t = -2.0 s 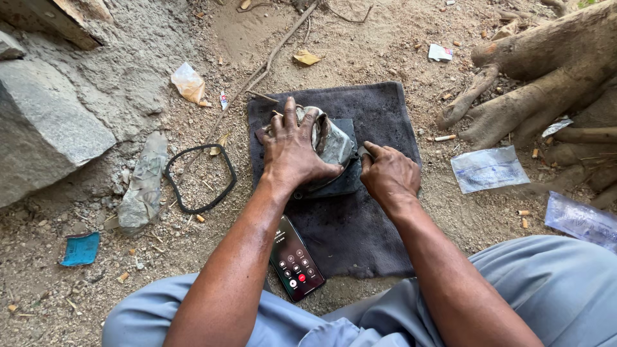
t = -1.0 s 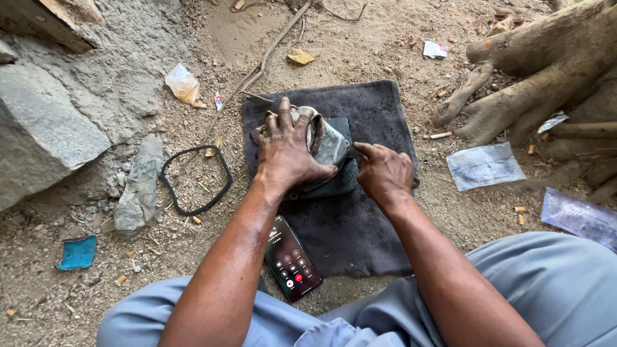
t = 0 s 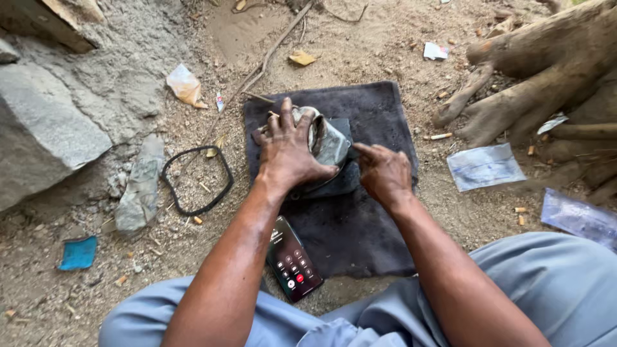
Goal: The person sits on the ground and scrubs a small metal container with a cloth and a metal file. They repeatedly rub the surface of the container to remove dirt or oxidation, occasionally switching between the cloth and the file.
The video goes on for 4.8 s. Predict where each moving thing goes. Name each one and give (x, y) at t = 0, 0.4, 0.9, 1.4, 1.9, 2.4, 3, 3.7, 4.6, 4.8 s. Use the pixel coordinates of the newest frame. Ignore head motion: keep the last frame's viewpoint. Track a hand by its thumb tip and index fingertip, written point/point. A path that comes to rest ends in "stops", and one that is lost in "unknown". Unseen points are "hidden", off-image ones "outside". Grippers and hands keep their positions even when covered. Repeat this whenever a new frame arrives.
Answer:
flat metal file: (356, 154) (357, 153) (356, 161) (354, 160) (356, 161) (359, 162) (353, 161) (356, 164) (356, 176) (357, 176)
right hand: (359, 157)/(355, 150) (359, 155)/(353, 146) (354, 166)/(348, 154) (354, 167)/(360, 149) (354, 160)/(364, 141) (357, 162)/(363, 145) stops

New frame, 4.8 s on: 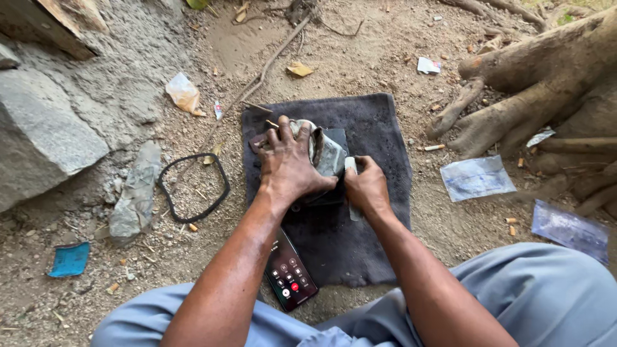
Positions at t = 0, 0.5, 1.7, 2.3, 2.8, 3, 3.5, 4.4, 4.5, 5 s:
small grey metal container: (319, 163) (316, 161) (323, 126) (325, 140) (344, 153) (339, 148) stops
dirty beige rag: (303, 137) (299, 134) (279, 139) (257, 176) (255, 170) stops
flat metal file: (352, 185) (366, 160) (387, 114) (385, 115) (390, 117) (406, 127) (380, 82) (358, 101) (371, 93) (374, 88)
left hand: (335, 187)/(304, 120) (331, 184)/(299, 117) (285, 135)/(270, 112) (253, 142)/(254, 139) (340, 154)/(331, 143) (335, 145)/(327, 146) (333, 143)/(330, 150) (332, 144)/(330, 155) (336, 146)/(326, 150) (335, 141)/(326, 144)
right hand: (348, 164)/(355, 157) (364, 154)/(368, 146) (372, 112)/(367, 113) (370, 118)/(363, 109) (373, 118)/(374, 104) (456, 86)/(408, 113) (462, 44)/(414, 87) (413, 49)/(391, 82) stops

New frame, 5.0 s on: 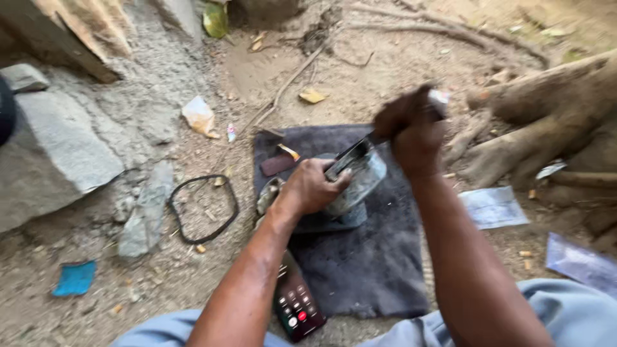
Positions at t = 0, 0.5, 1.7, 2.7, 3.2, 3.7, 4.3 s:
dirty beige rag: (269, 196) (269, 196) (269, 196) (311, 263) (370, 174) (375, 183) (401, 178)
flat metal file: (393, 127) (390, 133) (434, 137) (390, 245) stops
left hand: (350, 172)/(340, 174) (349, 176)/(337, 183) (346, 176)/(342, 180) (353, 180)/(340, 183) (335, 155)/(331, 187) (339, 157)/(329, 186) (338, 157)/(328, 191)
right hand: (429, 86)/(405, 120) (423, 89)/(404, 122) (457, 104)/(442, 148) (356, 273)/(357, 262) (347, 198)/(350, 186) (368, 198)/(372, 182) (395, 213)/(394, 206)

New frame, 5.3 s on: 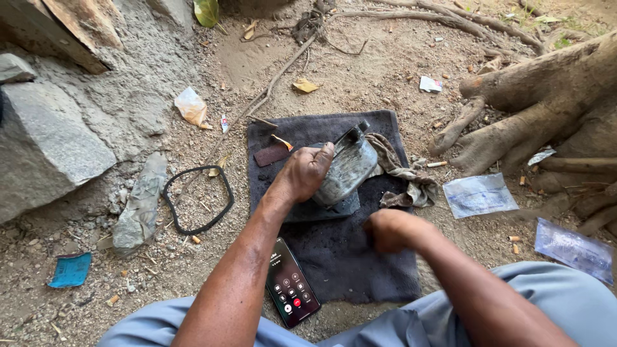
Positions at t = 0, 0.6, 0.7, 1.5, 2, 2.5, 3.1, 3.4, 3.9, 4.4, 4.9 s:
flat metal file: hidden (436, 107) (418, 111) (425, 109) (413, 112) (410, 115) (405, 118) (408, 115) (425, 108) (425, 112) (413, 126)
left hand: (328, 142)/(325, 175) (327, 149)/(327, 170) (331, 148)/(330, 167) (337, 149)/(336, 166) (335, 150)/(337, 166) (337, 146)/(339, 160) (335, 145)/(336, 165) (335, 146)/(336, 163) (333, 144)/(334, 157) (333, 146)/(332, 163) (331, 148)/(333, 169)
right hand: (381, 245)/(376, 244) (495, 92)/(458, 101) (467, 93)/(432, 107) (486, 96)/(444, 100) (468, 92)/(434, 94) (463, 98)/(424, 101) (466, 103)/(424, 111) (473, 100)/(425, 106) (472, 95)/(434, 99) (468, 104)/(433, 111) (474, 119)/(427, 123)

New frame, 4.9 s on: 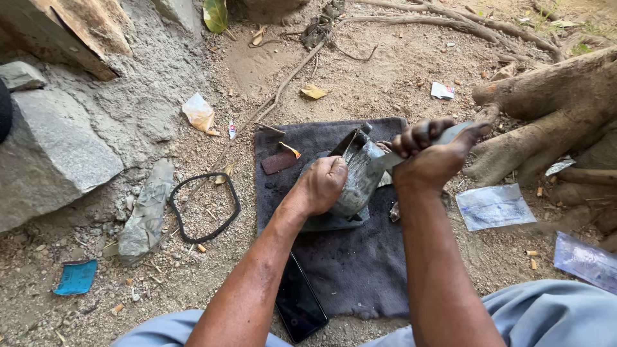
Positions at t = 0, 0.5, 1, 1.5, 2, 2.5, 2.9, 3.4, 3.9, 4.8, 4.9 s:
small grey metal container: (357, 174) (354, 186) (355, 185) (354, 184) (355, 186) (352, 186) (355, 183) (353, 185) stops
flat metal file: (429, 144) (458, 110) (456, 96) (437, 111) (417, 118) (407, 117) (455, 95) (418, 114) (417, 119) (437, 101) (418, 110)
left hand: (339, 160)/(341, 181) (344, 167)/(335, 185) stops
right hand: (490, 133)/(440, 136) (538, 84)/(469, 108) (504, 83)/(446, 112) (480, 81)/(437, 108) (452, 79)/(424, 99) (442, 76)/(414, 102) (500, 68)/(450, 97) (470, 71)/(423, 104) (465, 80)/(424, 107) (450, 72)/(421, 94) (445, 67)/(417, 96)

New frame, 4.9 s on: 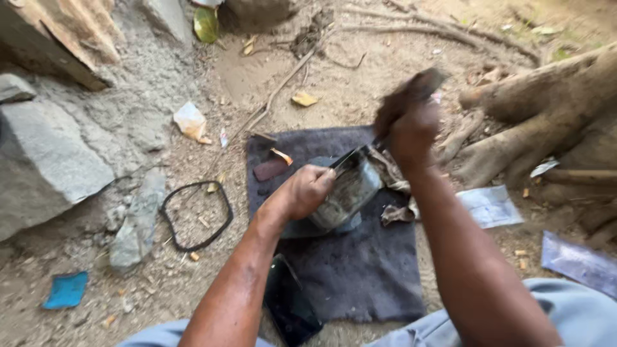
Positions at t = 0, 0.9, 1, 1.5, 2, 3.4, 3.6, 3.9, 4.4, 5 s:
flat metal file: (405, 114) (436, 104) (393, 119) (391, 119) (383, 122) (382, 172) (388, 140) (377, 157) (379, 143) (419, 149)
left hand: (335, 170)/(323, 189) (329, 175)/(317, 194) (333, 170)/(322, 189) (332, 170)/(318, 188) (335, 169)/(323, 188) (345, 174)/(347, 184) (344, 186)/(346, 176) (343, 183)/(348, 177) stops
right hand: (429, 71)/(403, 100) (456, 72)/(426, 105) (432, 77)/(404, 108) (406, 84)/(387, 114) (393, 88)/(382, 116) (375, 174)/(376, 165) (386, 154)/(387, 141) (380, 165)/(376, 145) (382, 153)/(379, 136) (428, 119)/(414, 119)

